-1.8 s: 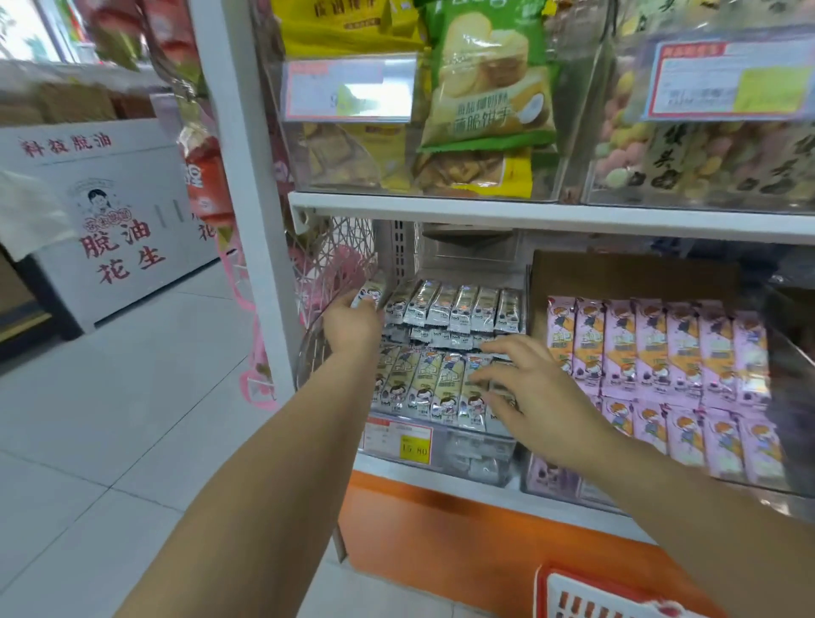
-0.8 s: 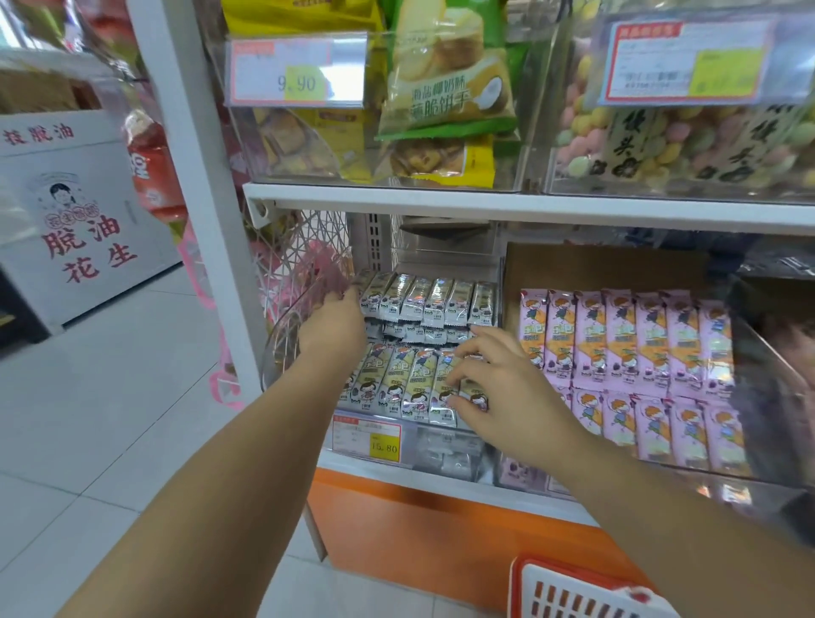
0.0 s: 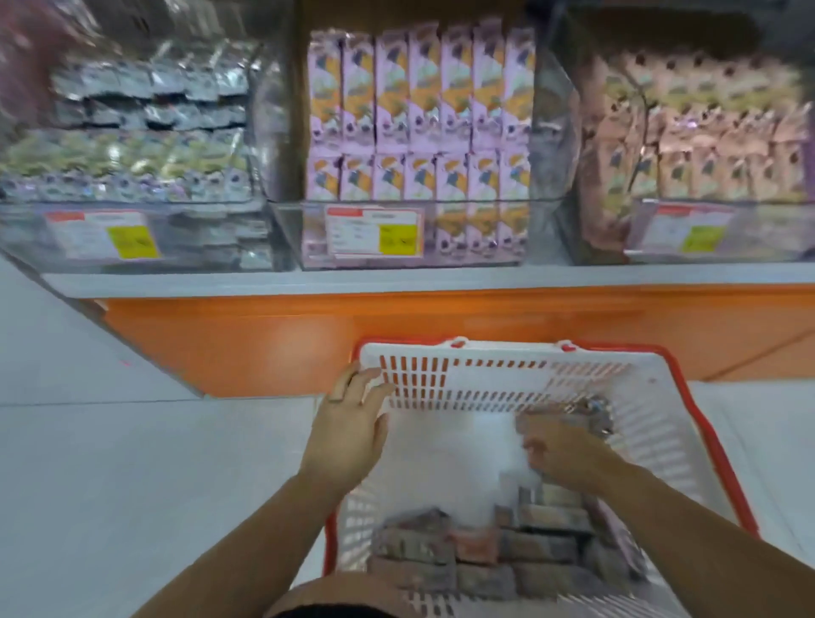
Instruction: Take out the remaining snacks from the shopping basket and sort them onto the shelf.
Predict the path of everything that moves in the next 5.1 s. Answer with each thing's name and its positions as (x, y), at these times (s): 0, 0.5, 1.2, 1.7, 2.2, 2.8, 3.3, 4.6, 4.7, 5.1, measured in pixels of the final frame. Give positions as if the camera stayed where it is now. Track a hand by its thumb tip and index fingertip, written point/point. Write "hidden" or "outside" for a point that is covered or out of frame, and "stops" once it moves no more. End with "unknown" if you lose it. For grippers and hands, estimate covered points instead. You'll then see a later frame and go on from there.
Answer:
silver-green snack packet: hidden (571, 462) (390, 394) outside (25, 35) (80, 53) (125, 59) hidden hidden hidden
silver-green snack packet: hidden hidden hidden hidden hidden hidden hidden (564, 478) (558, 480) (497, 473)
left hand: (379, 422)/(388, 391) (361, 417)/(381, 404) (344, 423)/(358, 398) outside outside (28, 70)/(35, 44) (137, 48)/(108, 26) unknown
right hand: (524, 450)/(518, 443) (534, 501)/(522, 486) (420, 408)/(398, 372) (158, 165)/(144, 94) (209, 149)/(203, 92) (200, 146)/(179, 80) (206, 153)/(178, 83) (580, 476)/(576, 455) (572, 481)/(571, 463) (498, 479)/(501, 473)

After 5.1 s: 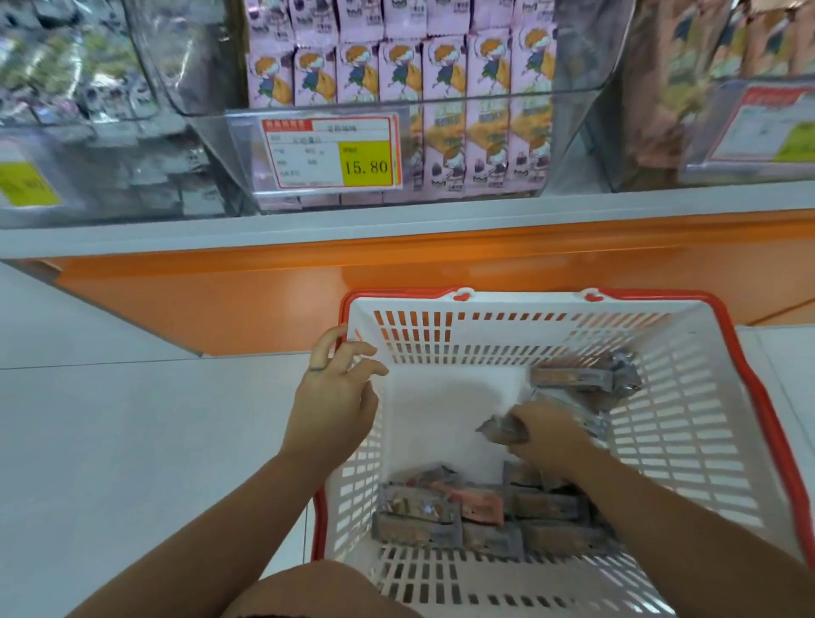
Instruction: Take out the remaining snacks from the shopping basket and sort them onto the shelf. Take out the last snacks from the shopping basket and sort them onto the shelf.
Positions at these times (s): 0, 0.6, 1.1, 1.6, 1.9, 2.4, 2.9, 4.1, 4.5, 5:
silver-green snack packet: (507, 429) (402, 383) outside (61, 15) (108, 23) (114, 28) stops
silver-green snack packet: (418, 505) hidden hidden hidden hidden hidden (411, 502) (60, 265) outside outside
left hand: (362, 388)/(380, 376) (329, 347)/(345, 294) unknown
right hand: (507, 436)/(511, 429) (436, 415)/(351, 374) outside (356, 228)/(337, 38) (362, 226)/(339, 34) (466, 372)/(448, 356) (435, 500)/(454, 507) (91, 140)/(132, 83) (242, 192)/(256, 73) (279, 220)/(246, 64)

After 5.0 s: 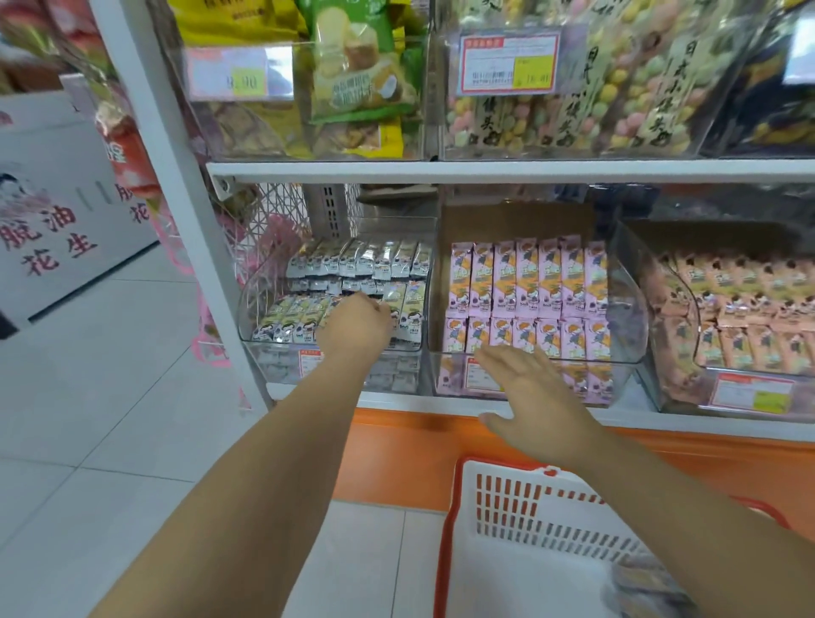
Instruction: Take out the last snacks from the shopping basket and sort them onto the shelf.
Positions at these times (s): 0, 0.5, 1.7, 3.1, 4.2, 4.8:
silver-green snack packet: outside outside (555, 545) (350, 301) (363, 316) (363, 316)
left hand: (379, 301)/(376, 328) (438, 413)/(448, 379) (472, 523)/(481, 480) (349, 312)/(325, 288) (492, 494)/(501, 464) (489, 543)/(496, 480)
right hand: (473, 406)/(470, 338) (542, 456)/(524, 442) (548, 527)/(542, 529) (461, 419)/(455, 338) (644, 591)/(627, 551) (681, 605)/(657, 573)

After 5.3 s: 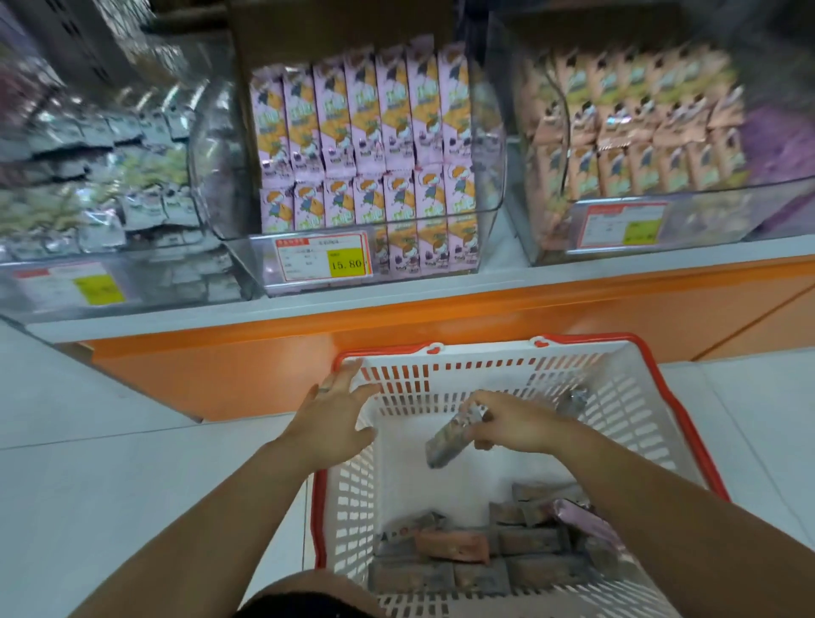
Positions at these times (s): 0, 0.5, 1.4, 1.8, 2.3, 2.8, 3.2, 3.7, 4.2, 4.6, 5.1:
silver-green snack packet: (456, 436) (332, 375) outside (54, 177) (47, 182) (53, 200) stops
silver-green snack packet: hidden (511, 443) (511, 443) (511, 443) (511, 443) (511, 443) (504, 428) (443, 434) (321, 423) (131, 338) outside
left hand: (378, 426)/(384, 377) (300, 423)/(306, 369) outside (20, 173)/(3, 160) (18, 198)/(16, 162) (328, 403)/(342, 369) (363, 409)/(365, 363) (366, 422)/(366, 372) (320, 443)/(334, 390) (79, 378)/(85, 326) outside
right hand: (459, 429)/(461, 416) (371, 370)/(352, 355) (166, 312)/(174, 217) (235, 324)/(209, 214) (241, 306)/(202, 228) (499, 429)/(497, 436) (509, 452)/(503, 433) (459, 445)/(445, 445) (374, 436)/(357, 451) (181, 312)/(142, 259) (237, 333)/(210, 211)

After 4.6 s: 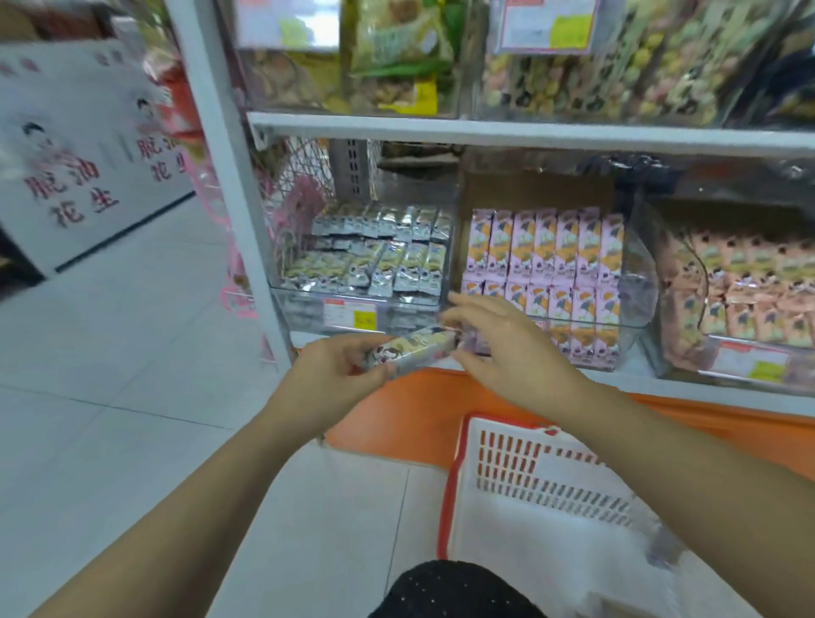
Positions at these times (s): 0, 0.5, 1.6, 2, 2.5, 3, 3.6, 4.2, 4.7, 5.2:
silver-green snack packet: (413, 350) (328, 252) (348, 263) stops
silver-green snack packet: (665, 545) (665, 545) (665, 545) (665, 545) (657, 540) (642, 540) (595, 483) (436, 297) (310, 245) (328, 255)
left hand: (395, 364)/(402, 337) (328, 252)/(305, 245) (543, 433)/(551, 409) (538, 461)/(555, 415) (543, 473)/(556, 418) (540, 479)/(552, 420) (561, 472)/(567, 449) (406, 334)/(409, 291) (310, 252)/(299, 240) (327, 274)/(325, 244)
right hand: (450, 342)/(436, 309) (447, 367)/(454, 290) (618, 493)/(603, 483) (655, 546)/(654, 510) (634, 572)/(631, 549) (619, 548)/(623, 553) (592, 461)/(587, 470) (475, 281)/(463, 279) (441, 352)/(443, 287) (443, 351)/(444, 284)

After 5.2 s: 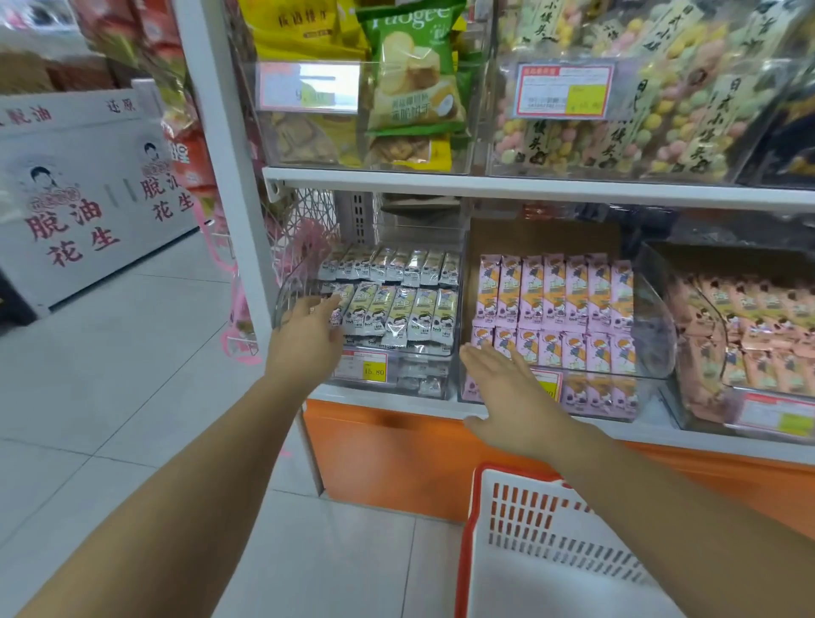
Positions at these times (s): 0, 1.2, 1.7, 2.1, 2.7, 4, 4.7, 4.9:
silver-green snack packet: hidden outside outside (545, 547) (470, 441) (320, 301) (307, 313) hidden
left hand: (337, 324)/(335, 293) (474, 525)/(486, 494) (476, 525)/(486, 497) (482, 518)/(499, 497) (448, 451)/(429, 433) (301, 310)/(314, 301) (486, 535)/(493, 497) (491, 538)/(502, 503)
right hand: (459, 407)/(458, 335) outside outside/(526, 616) (550, 526)/(582, 558) (483, 447)/(460, 453) (443, 413)/(452, 323) (568, 581)/(557, 568) outside

